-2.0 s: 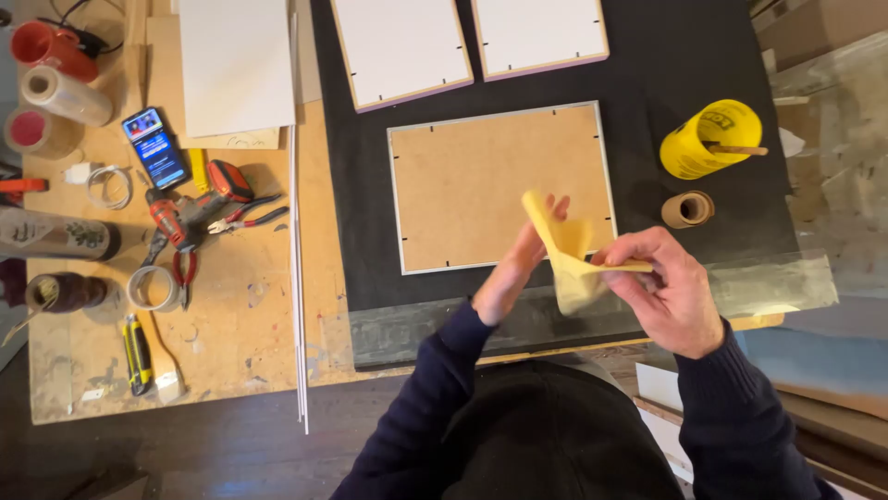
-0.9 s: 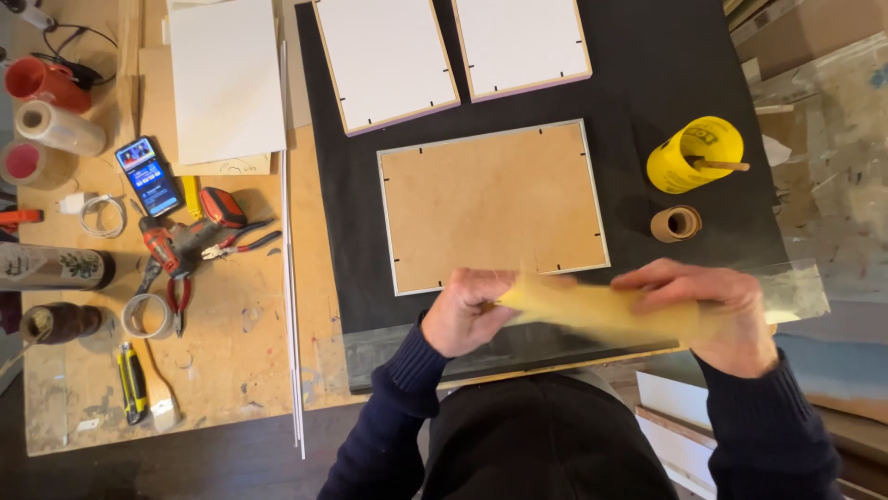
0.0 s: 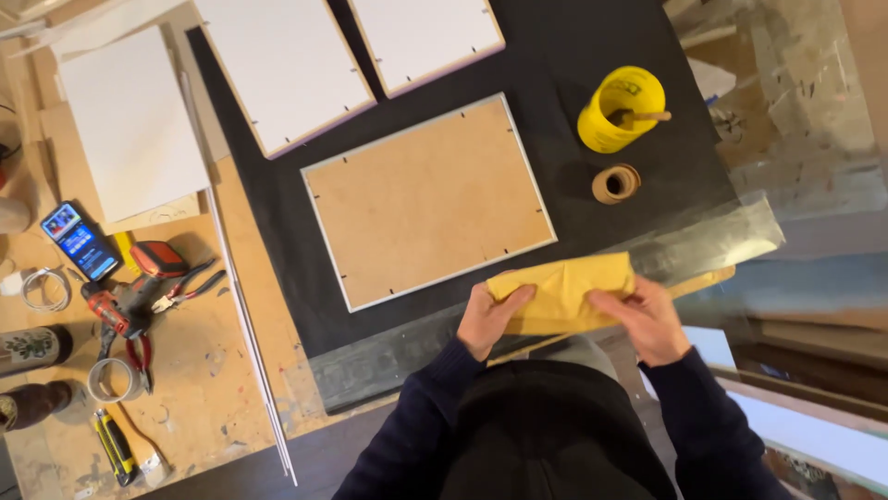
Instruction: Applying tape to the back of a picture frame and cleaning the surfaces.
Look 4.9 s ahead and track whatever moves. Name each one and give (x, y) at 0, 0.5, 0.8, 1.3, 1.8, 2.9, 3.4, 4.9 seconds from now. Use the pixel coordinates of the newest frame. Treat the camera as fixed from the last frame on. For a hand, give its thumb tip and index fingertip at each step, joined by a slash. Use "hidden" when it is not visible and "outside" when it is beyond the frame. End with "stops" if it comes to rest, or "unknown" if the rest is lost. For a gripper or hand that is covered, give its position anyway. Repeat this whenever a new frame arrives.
yellow cloth: (562, 293) (725, 215) (697, 207) (660, 179) stops
roll of brown paper tape: (616, 183) (616, 183) (609, 195) (576, 273) (511, 292) (418, 305) (389, 278) (397, 280)
left hand: (530, 290)/(535, 282) (634, 227)/(605, 175) (622, 211)/(608, 172) (598, 277)/(563, 263) (527, 303)/(490, 286) (361, 326)/(359, 317) (337, 306)/(330, 297) (341, 311)/(336, 292)
right hand: (602, 292)/(593, 271) (771, 199)/(766, 185) (741, 175)/(733, 168) (691, 174)/(700, 154) (520, 323)/(503, 278) (404, 334)/(391, 292) (386, 298)/(373, 262) (390, 299)/(380, 262)

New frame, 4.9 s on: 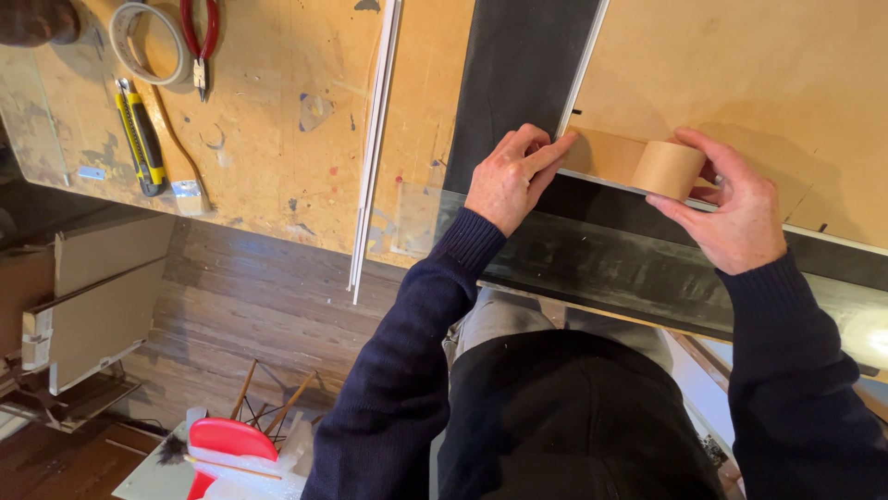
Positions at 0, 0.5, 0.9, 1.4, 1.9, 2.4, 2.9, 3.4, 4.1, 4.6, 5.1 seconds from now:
roll of brown paper tape: (667, 171) (671, 175) (846, 217) outside outside outside outside outside outside outside outside
left hand: (558, 163)/(575, 134) (562, 157)/(577, 132) (577, 156)/(589, 132) (587, 155)/(600, 129) (593, 152)/(603, 126) (585, 158)/(597, 135) (571, 161)/(586, 135) (580, 163)/(596, 138) stops
right hand: (652, 199)/(679, 132) (659, 201)/(681, 142) (825, 239)/(859, 189) outside outside outside (614, 178)/(613, 160) (794, 228)/(795, 209) outside outside outside

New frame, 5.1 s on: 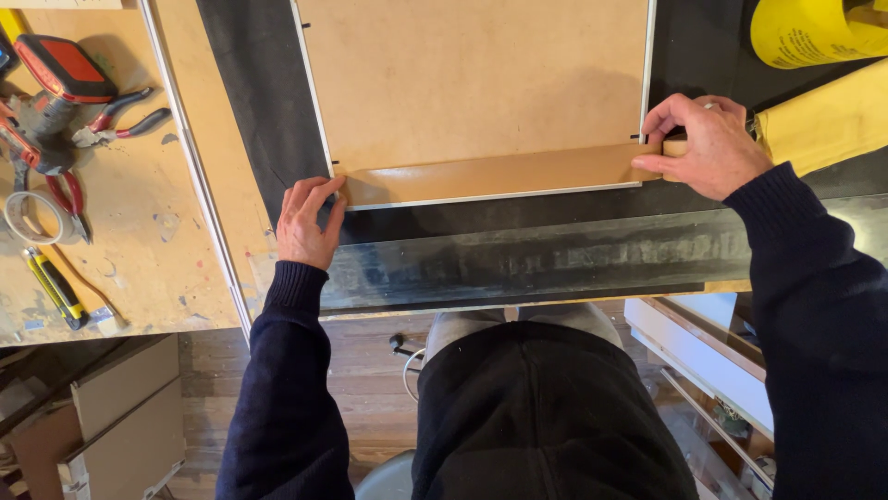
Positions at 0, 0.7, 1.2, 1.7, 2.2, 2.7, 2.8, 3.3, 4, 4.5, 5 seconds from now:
left hand: (341, 201)/(340, 180) (348, 201)/(334, 182) (346, 203)/(328, 182) (392, 207)/(400, 177) (570, 199)/(585, 161) (581, 208)/(603, 153) (583, 217)/(603, 154) (580, 221)/(601, 155) stops
right hand: (636, 164)/(652, 135) (627, 172)/(634, 171) (606, 184)/(594, 169) (610, 188)/(596, 170) (612, 181)/(605, 159) (625, 166)/(629, 163) (626, 160)/(631, 161) (624, 142)/(630, 148) (618, 143)/(635, 147) (617, 162)/(629, 161) (616, 176)/(620, 161)

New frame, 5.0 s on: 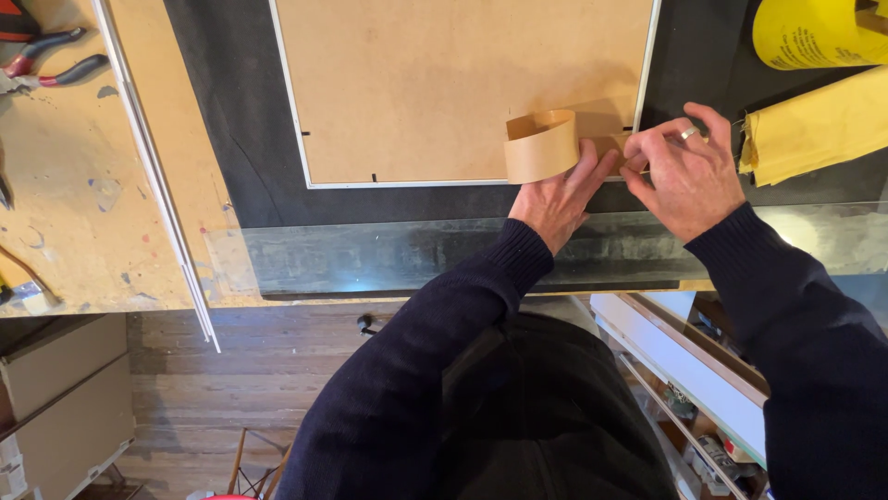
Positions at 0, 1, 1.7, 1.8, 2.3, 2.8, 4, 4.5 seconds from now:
roll of brown paper tape: hidden (671, 152) (689, 145) (693, 145) (704, 153) (745, 159) (709, 139) (710, 137)
left hand: (582, 220)/(612, 149) (596, 206)/(608, 145) (618, 151)/(639, 134) (621, 154)/(640, 138) (651, 254)/(641, 221) (704, 246)/(706, 209) (708, 177)/(695, 151) (695, 163)/(684, 142)
right hand: (628, 169)/(635, 154) (658, 126)/(684, 108) (682, 158)/(724, 118) (692, 158)/(725, 116) (701, 150)/(700, 125) (741, 262)/(766, 223) (738, 170)/(738, 151) (735, 170)/(733, 158)

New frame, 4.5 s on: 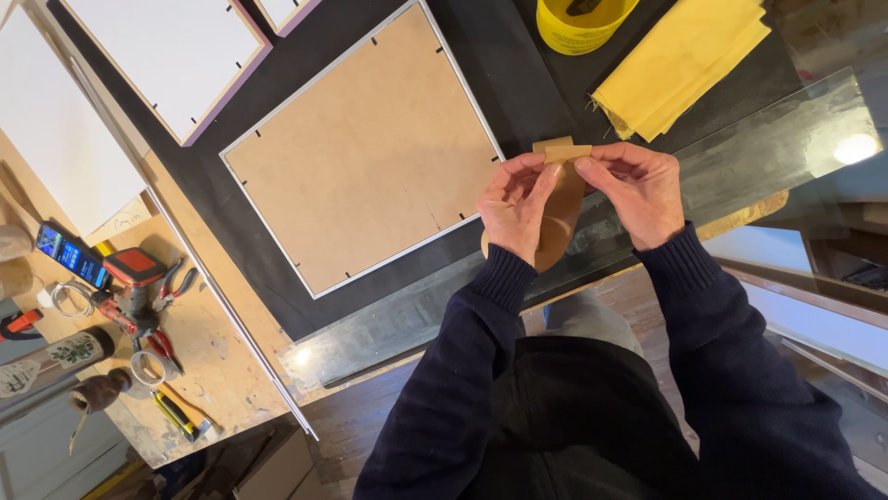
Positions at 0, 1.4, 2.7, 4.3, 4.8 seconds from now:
yellow and black utility knife: (175, 414) (175, 414) (175, 414) (175, 414) (204, 404)
left hand: (554, 174)/(541, 161) (571, 175)/(566, 167) (568, 201)/(562, 183) (256, 397)/(247, 407) (234, 398)/(216, 402)
right hand: (584, 167)/(583, 156) (583, 164)/(584, 152) (593, 198)/(597, 185) (548, 216)/(562, 206) unknown

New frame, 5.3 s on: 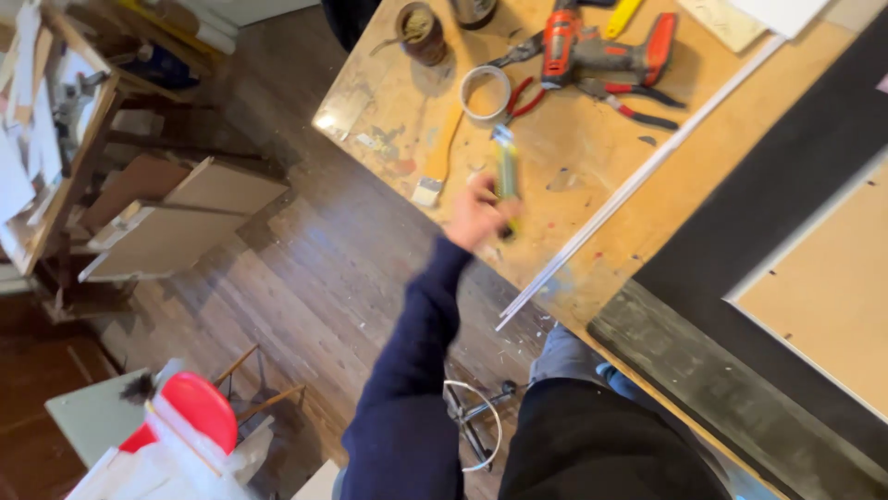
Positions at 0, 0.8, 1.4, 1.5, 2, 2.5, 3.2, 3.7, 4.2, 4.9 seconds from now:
yellow and black utility knife: (506, 183) outside outside outside outside outside outside outside outside outside
left hand: (518, 209)/(505, 190) outside outside outside outside outside outside outside outside outside

